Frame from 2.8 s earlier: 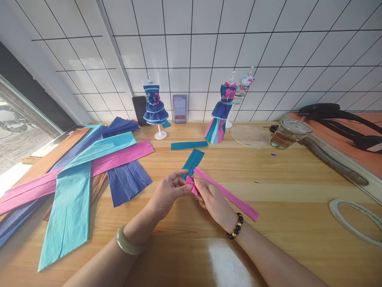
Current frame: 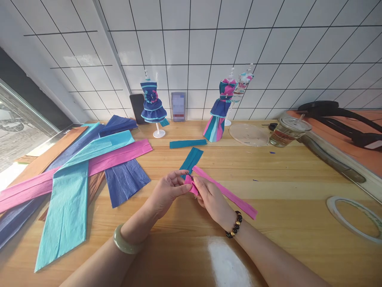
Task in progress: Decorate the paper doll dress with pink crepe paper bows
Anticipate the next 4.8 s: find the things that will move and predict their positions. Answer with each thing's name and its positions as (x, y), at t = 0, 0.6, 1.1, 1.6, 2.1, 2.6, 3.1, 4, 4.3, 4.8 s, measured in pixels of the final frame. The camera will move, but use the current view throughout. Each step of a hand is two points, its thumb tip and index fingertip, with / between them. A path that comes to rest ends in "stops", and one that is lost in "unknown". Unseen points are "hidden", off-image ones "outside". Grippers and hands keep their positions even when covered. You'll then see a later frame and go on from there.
left hand: (191, 185)/(190, 174) (191, 185)/(190, 173) (190, 184)/(188, 173) (190, 183)/(188, 171) (188, 180)/(187, 169) (188, 181)/(187, 169) (187, 181)/(186, 169) (188, 182)/(187, 168) (188, 182)/(186, 168) (187, 181)/(184, 167)

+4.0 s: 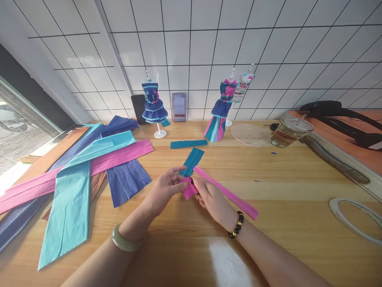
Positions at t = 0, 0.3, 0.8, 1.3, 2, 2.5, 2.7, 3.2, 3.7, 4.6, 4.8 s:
small pink crepe paper piece: (188, 189) (187, 188) (186, 185) (186, 185) (186, 187) (186, 184) (185, 184) (185, 182) stops

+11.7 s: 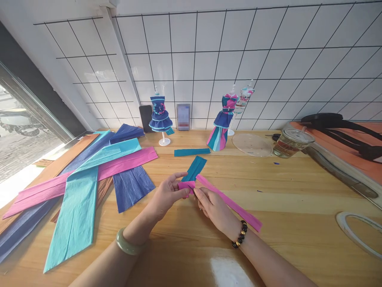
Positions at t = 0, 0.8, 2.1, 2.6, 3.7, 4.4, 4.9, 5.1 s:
small pink crepe paper piece: (187, 186) (187, 187) (189, 192) (189, 192) (192, 195) stops

